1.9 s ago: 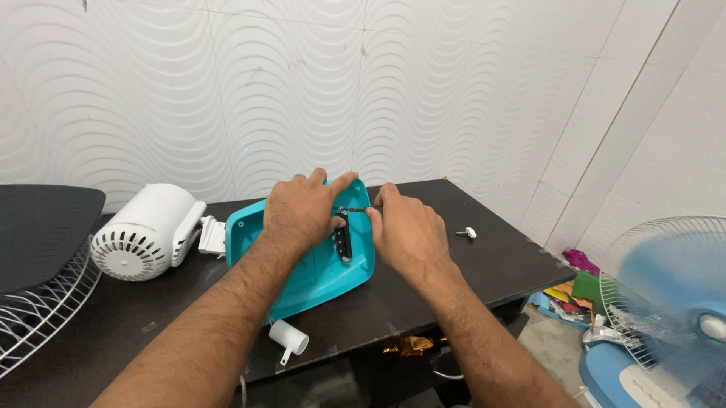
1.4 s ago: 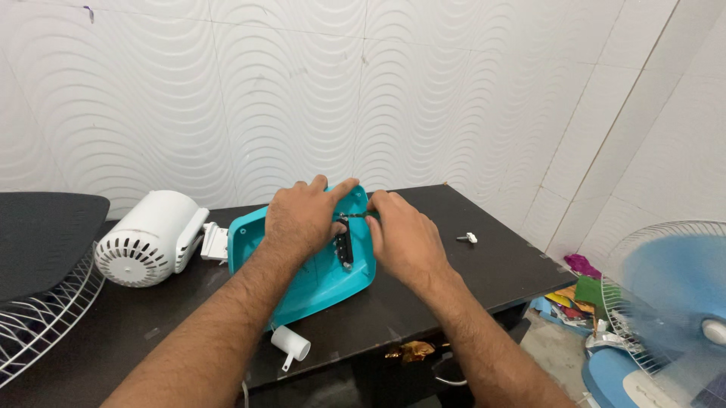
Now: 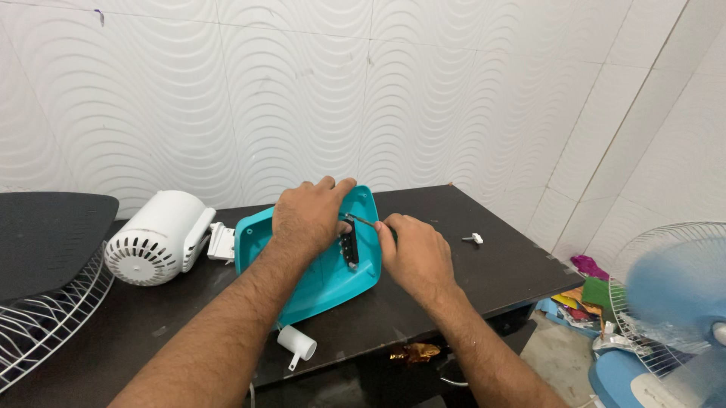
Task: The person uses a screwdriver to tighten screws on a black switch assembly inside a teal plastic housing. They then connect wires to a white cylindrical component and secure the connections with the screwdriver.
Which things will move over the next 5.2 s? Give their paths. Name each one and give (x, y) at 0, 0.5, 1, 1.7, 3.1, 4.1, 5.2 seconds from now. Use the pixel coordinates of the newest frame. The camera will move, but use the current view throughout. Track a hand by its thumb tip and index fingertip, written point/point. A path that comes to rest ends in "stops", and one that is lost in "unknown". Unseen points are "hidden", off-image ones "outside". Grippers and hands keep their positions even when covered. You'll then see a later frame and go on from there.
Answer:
green-handled screwdriver: (373, 224) (374, 227) (372, 224) (366, 219) (409, 257) (350, 324) (368, 269)
white cylindrical capacitor: (297, 342) (297, 342) (297, 342) (297, 342) (297, 342) (346, 305) (346, 262)
left hand: (346, 233)/(348, 182) (347, 233)/(349, 182) (347, 234)/(349, 183) (349, 234)/(352, 182) (335, 230)/(321, 187) (339, 216)/(335, 168) (332, 281)/(301, 246)
right hand: (380, 226)/(387, 234) (381, 222)/(389, 242) (381, 220)/(390, 242) (367, 223)/(381, 217) (396, 259)/(401, 270) (334, 318)/(336, 292) (351, 261)/(336, 261)

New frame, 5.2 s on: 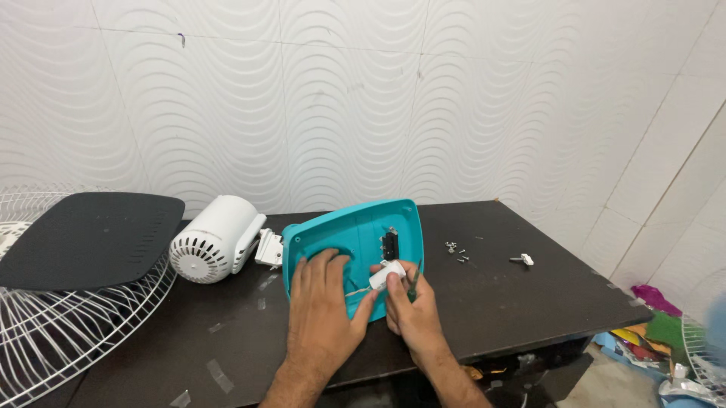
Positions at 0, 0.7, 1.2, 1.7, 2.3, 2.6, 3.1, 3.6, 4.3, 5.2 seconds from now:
green-handled screwdriver: (408, 283) (380, 279) (375, 287) (375, 290) (372, 291) (372, 291) (372, 289) (371, 290) (482, 254) (472, 238)
white cylindrical capacitor: (387, 274) (365, 258) (368, 261) stops
left hand: (372, 292)/(344, 255) (358, 290)/(342, 241) (349, 275)/(344, 249) (348, 268)/(350, 249) (353, 258)/(353, 247) stops
right hand: (392, 273)/(376, 272) (361, 266)/(370, 249) (360, 274)/(374, 253) (360, 277)/(374, 254) (359, 276)/(375, 254) (359, 275)/(376, 254) (359, 274)/(376, 254) (358, 275)/(376, 255) (477, 256)/(482, 257) (468, 245)/(464, 244)

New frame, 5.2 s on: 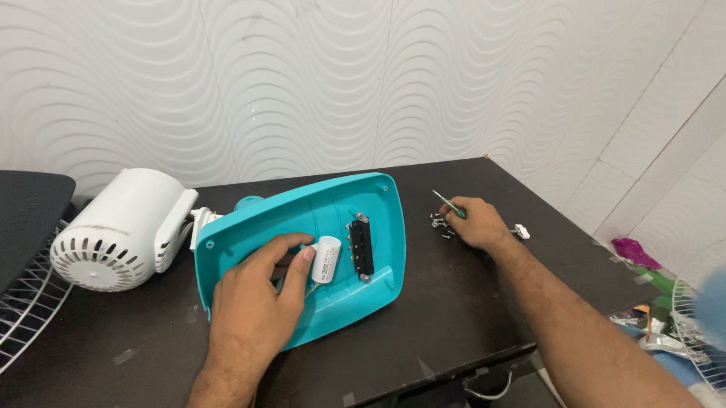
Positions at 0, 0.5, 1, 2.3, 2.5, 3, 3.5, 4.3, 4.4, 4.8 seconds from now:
green-handled screwdriver: (453, 206) (441, 215) (466, 195) (329, 274) (327, 274) (328, 278) (318, 285) (332, 264) (322, 258) (319, 238)
white cylindrical capacitor: (326, 260) (326, 261) (326, 260) (318, 286) (319, 292) (320, 301) (319, 311) (319, 300) (319, 299) (304, 281)
small metal screw: hidden hidden (448, 198) (307, 268) (308, 273) (311, 275) hidden hidden hidden hidden
left hand: (311, 253)/(308, 237) (315, 254)/(311, 240) (310, 254)/(309, 238) (303, 276)/(304, 263) (303, 277)/(306, 266) (300, 281)/(304, 278) (289, 274)/(292, 262) (302, 277)/(302, 274) (300, 280)/(302, 276) (286, 267)/(280, 227)
right hand: (448, 215)/(443, 213) (438, 224)/(438, 220) (451, 198)/(450, 199) (314, 274)/(313, 264) (312, 277)/(312, 266) (314, 286)/(313, 266) (302, 292)/(308, 276) (309, 278)/(310, 266) (308, 276)/(315, 269) (299, 253)/(306, 251)

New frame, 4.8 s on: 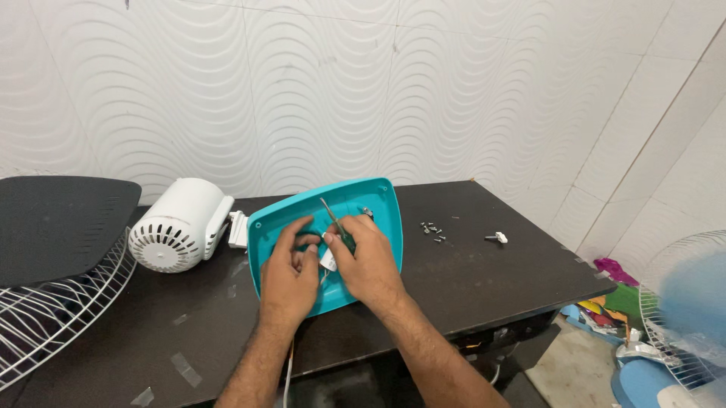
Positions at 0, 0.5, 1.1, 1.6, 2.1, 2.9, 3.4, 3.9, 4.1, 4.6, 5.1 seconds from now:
green-handled screwdriver: (340, 228) (343, 241) (336, 239) (344, 240) (344, 237) (338, 233) (343, 227) (350, 225) (352, 224) (351, 221) (368, 251)
white cylindrical capacitor: (329, 260) (328, 270) (340, 263) (340, 261) (341, 263) (337, 266) (338, 263) (341, 259) (341, 257) (340, 255) (342, 248)
left hand: (314, 251)/(309, 221) (324, 247)/(327, 230) (320, 250)/(320, 235) (320, 247)/(325, 238) (322, 246)/(325, 239) (328, 253)/(323, 243) (324, 247)/(326, 241) (326, 237)/(332, 237) (323, 238)/(330, 239) (324, 238)/(331, 235) (324, 237)/(329, 233)
right hand: (326, 237)/(330, 238) (329, 248)/(330, 247) (334, 246)/(337, 241) (335, 247)/(337, 241) (332, 247)/(338, 244) (328, 245)/(338, 240) (328, 248)/(349, 237) (329, 244)/(360, 249) (327, 242)/(359, 244) (326, 239)/(356, 240) (360, 256)/(364, 245)

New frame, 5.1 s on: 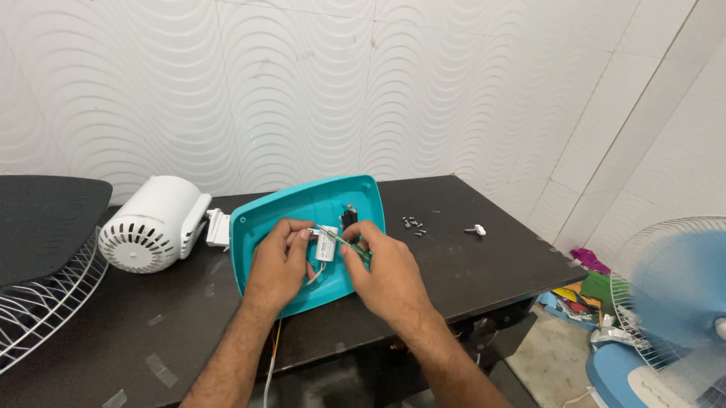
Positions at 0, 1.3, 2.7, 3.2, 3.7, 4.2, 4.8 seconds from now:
green-handled screwdriver: (352, 246) (342, 242) (328, 235) stops
left hand: (307, 232)/(313, 229) (309, 232)/(315, 229) (310, 234)/(317, 229) (311, 235)/(318, 229) (308, 234)/(314, 218) (309, 199)/(288, 190) (296, 221)/(285, 207)
right hand: (344, 251)/(347, 240) (339, 248)/(341, 240) (331, 234)/(350, 255) (332, 238)/(348, 251) (336, 234)/(353, 243) (332, 247)/(350, 234) (339, 230)/(355, 247)

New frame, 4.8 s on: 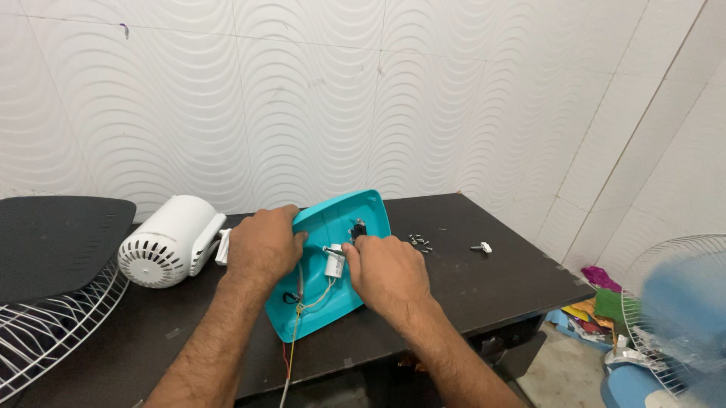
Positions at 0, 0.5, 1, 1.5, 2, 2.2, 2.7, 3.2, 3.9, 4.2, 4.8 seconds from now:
green-handled screwdriver: (339, 253) (348, 250) (354, 252) (348, 250) (349, 250) (348, 248) (356, 250) (342, 246) stops
right hand: (345, 247)/(361, 263) (350, 258)/(363, 255) (354, 260)/(367, 250) (356, 250)/(369, 268) (352, 253)/(368, 254) (356, 243)/(369, 262) (357, 257)/(371, 251) (348, 247)/(368, 253) (349, 246)/(366, 260) (354, 252)/(373, 254) (349, 255)/(364, 256)

